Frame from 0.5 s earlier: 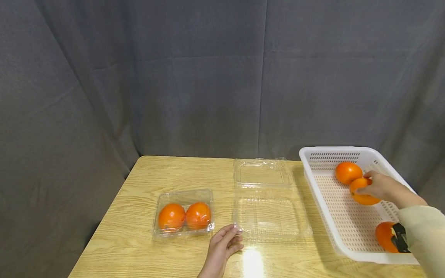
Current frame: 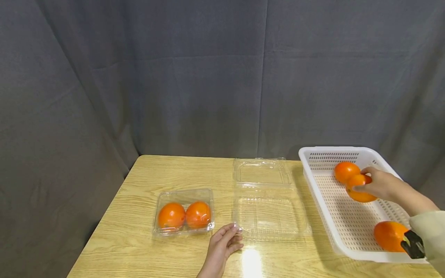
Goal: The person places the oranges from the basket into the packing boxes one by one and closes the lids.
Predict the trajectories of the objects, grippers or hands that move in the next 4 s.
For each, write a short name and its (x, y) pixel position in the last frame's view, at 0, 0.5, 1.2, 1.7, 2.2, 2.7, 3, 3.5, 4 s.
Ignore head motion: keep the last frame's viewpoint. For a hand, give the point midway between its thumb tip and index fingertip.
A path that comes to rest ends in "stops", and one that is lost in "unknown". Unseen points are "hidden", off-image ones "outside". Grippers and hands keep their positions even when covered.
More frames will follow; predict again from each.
orange: (362, 188) (345, 183) (306, 177) (282, 183) (263, 196) (250, 206) (248, 208) stops
right hand: (352, 180) (335, 175) (299, 170) (279, 176) (260, 189) (247, 200) stops

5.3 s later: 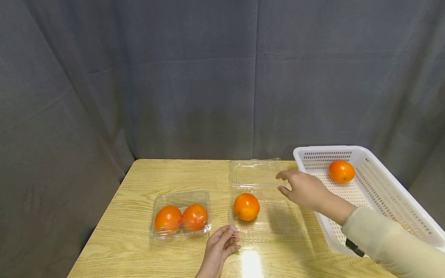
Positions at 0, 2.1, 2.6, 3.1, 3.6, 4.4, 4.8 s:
orange: hidden hidden hidden (380, 226) (367, 209) (332, 191) (305, 193)

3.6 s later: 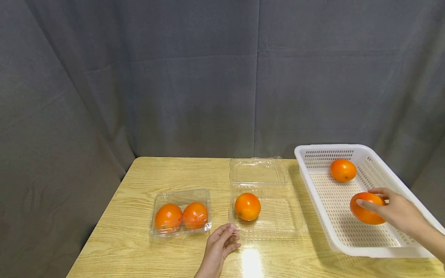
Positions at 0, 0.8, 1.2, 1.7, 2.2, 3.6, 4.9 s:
orange: (369, 208) (333, 190) (306, 192) (286, 192) (276, 200) (272, 216) (272, 216)
right hand: (358, 192) (327, 178) (301, 179) (283, 178) (272, 188) (268, 188) (310, 156)

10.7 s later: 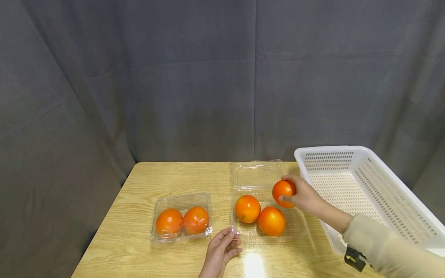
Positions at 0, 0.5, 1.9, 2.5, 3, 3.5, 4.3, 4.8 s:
orange: (284, 193) (283, 200) (282, 205) stops
right hand: (278, 186) (276, 193) (275, 175) (278, 167) unknown

